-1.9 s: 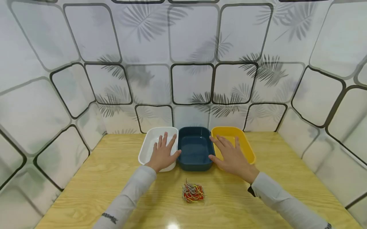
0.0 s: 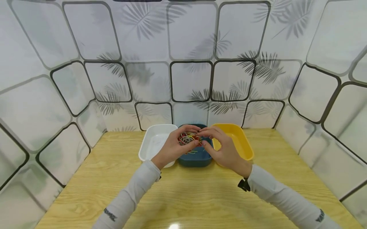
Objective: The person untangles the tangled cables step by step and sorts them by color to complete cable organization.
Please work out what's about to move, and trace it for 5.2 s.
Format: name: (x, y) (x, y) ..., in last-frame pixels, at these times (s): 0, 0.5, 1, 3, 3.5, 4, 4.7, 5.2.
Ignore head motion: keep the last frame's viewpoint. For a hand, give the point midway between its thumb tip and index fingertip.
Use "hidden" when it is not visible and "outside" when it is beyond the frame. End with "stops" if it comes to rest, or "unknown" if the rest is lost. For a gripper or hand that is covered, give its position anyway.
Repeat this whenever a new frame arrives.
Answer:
tangled bundle of colored cables: (188, 140) (187, 143) (184, 147) (186, 145) (182, 149) (185, 147) (178, 146) (179, 149)
thin white cable: hidden (201, 141) (202, 143) (207, 140) (201, 126) (202, 137) (206, 141) (223, 134)
left hand: (198, 135) (197, 140) (191, 143) (187, 137) (189, 140) (191, 134) (186, 136) (186, 137)
right hand: (201, 139) (203, 139) (211, 130) (215, 138) (222, 130) unknown

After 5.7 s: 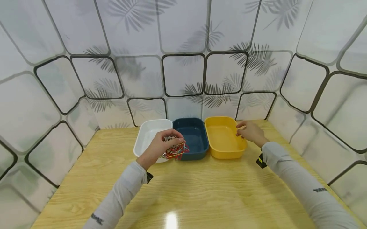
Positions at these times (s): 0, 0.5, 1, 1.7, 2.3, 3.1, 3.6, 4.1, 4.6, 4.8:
tangled bundle of colored cables: (174, 148) (168, 143) (169, 140) (180, 143) (179, 145) (177, 150) (174, 153) (172, 149) (171, 152) (170, 152)
thin white cable: (225, 128) (218, 137) (219, 140) stops
thin red cable: hidden hidden hidden hidden (192, 142) (203, 141) (210, 139) (212, 134) (217, 131) (220, 129)
thin white cable: hidden hidden hidden hidden hidden (192, 146) (200, 144) (201, 139) stops
left hand: (182, 138) (177, 134) (177, 134) (188, 136) (186, 139) (185, 143) (183, 145) (180, 142) stops
right hand: (236, 129) (228, 137) (226, 137) (196, 137) (194, 141) (208, 128) (212, 125) (216, 119) (227, 115) (233, 112)

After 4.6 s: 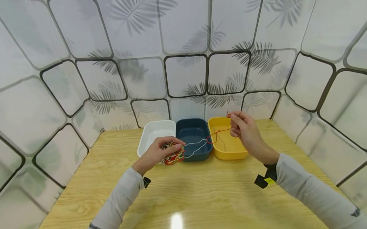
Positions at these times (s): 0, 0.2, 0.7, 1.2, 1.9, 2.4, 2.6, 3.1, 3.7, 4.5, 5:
tangled bundle of colored cables: (173, 153) (172, 153) (169, 154) (171, 156) (177, 158) (178, 159) (178, 158) (179, 153) (179, 151) (178, 150) (175, 149)
thin red cable: (218, 132) (222, 129) (247, 112) (225, 111) (195, 136) (193, 139) stops
thin white cable: (203, 141) (203, 139) (199, 154) (200, 156) (197, 159) (198, 160) (199, 159) (205, 155) (197, 160) (197, 146) (200, 135)
right hand: (229, 115) (235, 112) (262, 104) (246, 108) (198, 139) (196, 141) (198, 139) (198, 136) (193, 146) (200, 148) (205, 135)

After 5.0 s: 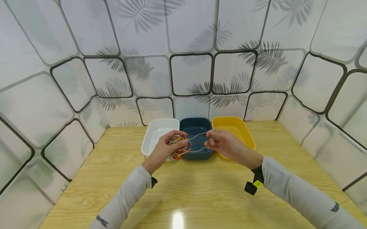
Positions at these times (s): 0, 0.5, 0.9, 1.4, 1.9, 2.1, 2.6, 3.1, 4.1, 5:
tangled bundle of colored cables: (179, 147) (177, 149) (174, 148) (173, 151) (179, 151) (178, 151) (182, 151) (183, 151) (186, 152) (186, 153)
thin white cable: (204, 134) (204, 136) (207, 135) (212, 128) (222, 123) (239, 134) (236, 139) (235, 147) stops
left hand: (186, 138) (184, 141) (181, 142) (181, 143) (186, 143) (186, 142) (189, 142) (189, 141) (195, 145) (194, 146)
right hand: (209, 134) (214, 135) (221, 133) (233, 123) (232, 121) (238, 120) (234, 131) (229, 131) (200, 146) (203, 146)

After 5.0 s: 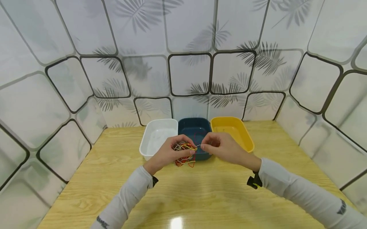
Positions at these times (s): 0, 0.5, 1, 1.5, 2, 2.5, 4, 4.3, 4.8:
tangled bundle of colored cables: (185, 154) (179, 148) (170, 143) (173, 145) (175, 147) (171, 149) (174, 150) (175, 151) (172, 149)
thin white cable: (198, 146) (198, 143) (200, 141) (209, 138) (213, 137) (228, 122) (225, 132) stops
left hand: (193, 147) (186, 141) (175, 133) (178, 135) (180, 138) (176, 141) (180, 142) (181, 143) (178, 140)
right hand: (202, 147) (207, 141) (219, 139) (232, 135) (246, 128) (268, 113) (232, 148) (232, 146) (229, 141)

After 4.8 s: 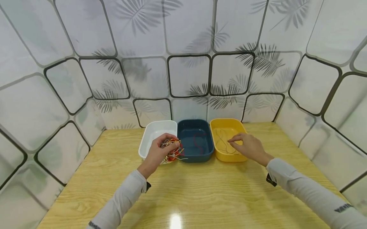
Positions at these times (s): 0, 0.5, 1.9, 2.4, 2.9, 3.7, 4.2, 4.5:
tangled bundle of colored cables: (171, 151) (174, 149) (183, 161) (183, 162) (184, 165) (186, 161) (186, 160) (187, 163)
thin white cable: hidden hidden hidden (187, 150) (192, 150) (196, 145) (192, 149) (193, 153)
left hand: (178, 141) (180, 140) (194, 156) (194, 156) (194, 160) (196, 157) (197, 154) (196, 159)
right hand: (229, 143) (225, 140) (185, 152) (191, 147) (196, 146) (202, 141) (193, 151) (195, 152)

